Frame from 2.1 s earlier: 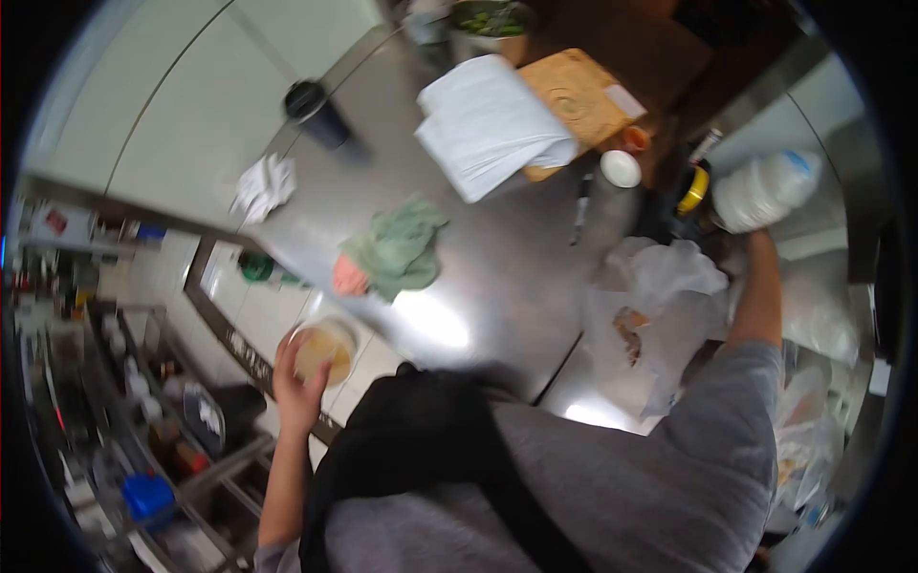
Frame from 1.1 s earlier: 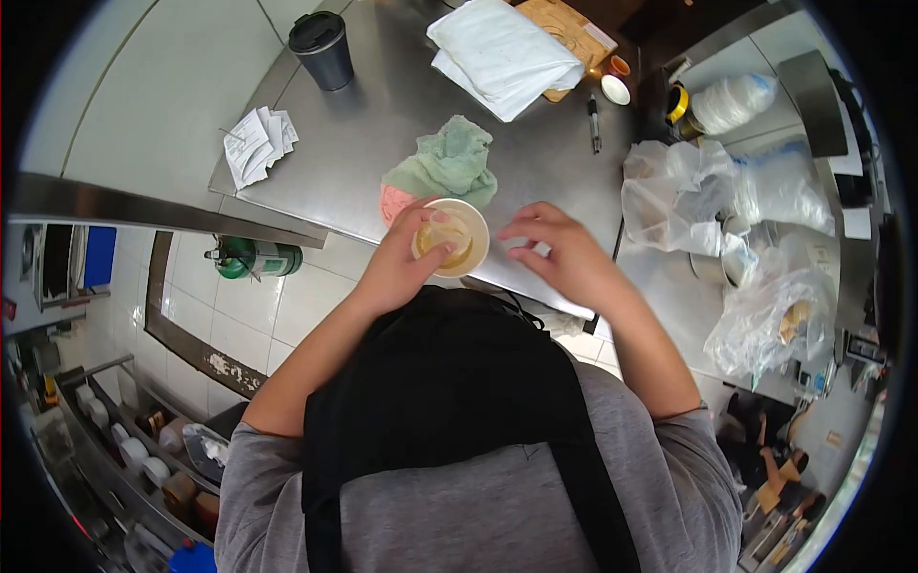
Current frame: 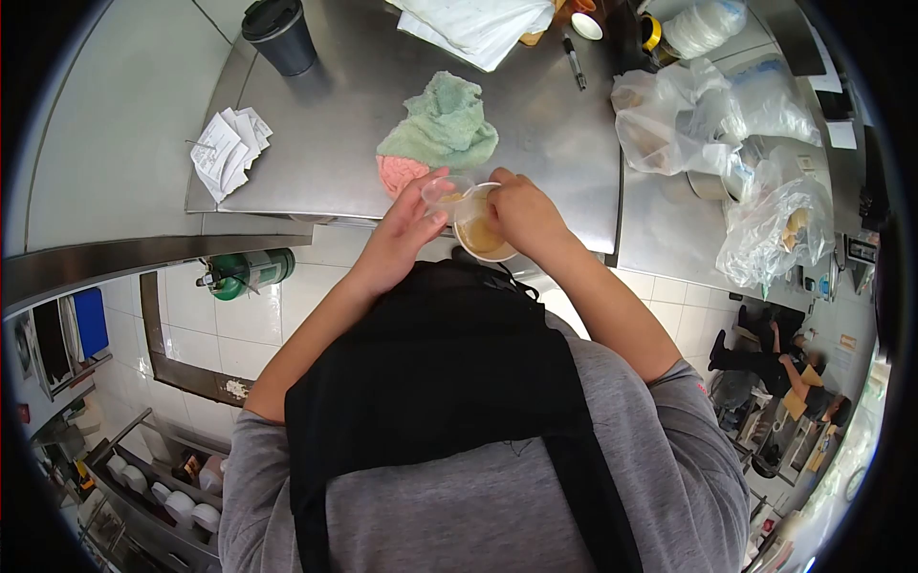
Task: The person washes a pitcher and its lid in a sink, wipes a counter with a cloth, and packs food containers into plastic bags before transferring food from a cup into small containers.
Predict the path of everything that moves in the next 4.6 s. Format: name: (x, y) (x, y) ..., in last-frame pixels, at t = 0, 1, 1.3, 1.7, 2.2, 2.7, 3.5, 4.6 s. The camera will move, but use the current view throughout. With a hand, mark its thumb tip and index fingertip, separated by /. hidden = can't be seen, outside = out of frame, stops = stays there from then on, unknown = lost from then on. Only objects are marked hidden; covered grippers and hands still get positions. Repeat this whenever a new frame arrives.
white paper cup: (486, 223) (301, 299) (297, 290) (303, 270) (312, 275) (301, 269) (288, 214) (200, 264)
small clear plastic portion cup: (445, 198) (278, 295) (267, 293) (269, 271) (284, 268) (274, 266) (269, 218) (184, 284)
small scoop with yellow paste: hidden hidden hidden hidden hidden hidden (373, 83) outside
left hand: (443, 212)/(447, 171) (281, 315)/(272, 267) (267, 316)/(266, 263) (261, 289)/(270, 245) (278, 282)/(282, 251) (271, 282)/(273, 248) (268, 230)/(263, 205) (176, 290)/(187, 278)
right hand: (496, 208)/(499, 207) (309, 279)/(284, 266) (307, 268)/(286, 261) (312, 254)/(291, 243) (330, 264)/(309, 255) (321, 256)/(318, 249) (381, 63)/(394, 60) outside

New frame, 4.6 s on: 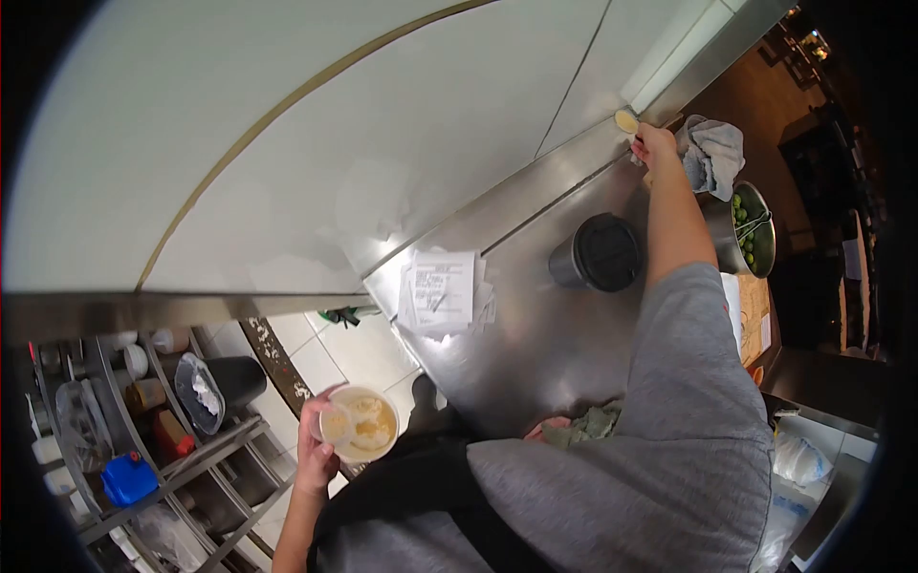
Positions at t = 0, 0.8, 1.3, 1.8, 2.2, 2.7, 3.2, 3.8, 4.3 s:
white paper cup: (361, 424) (449, 538) outside outside outside outside outside outside outside
small clear plastic portion cup: (334, 424) (436, 527) outside outside outside outside outside outside outside
left hand: (331, 442)/(334, 400) (425, 540)/(455, 510) outside outside outside outside outside outside outside
right hand: (636, 123)/(635, 128) (544, 564)/(554, 554) outside outside outside outside outside outside outside

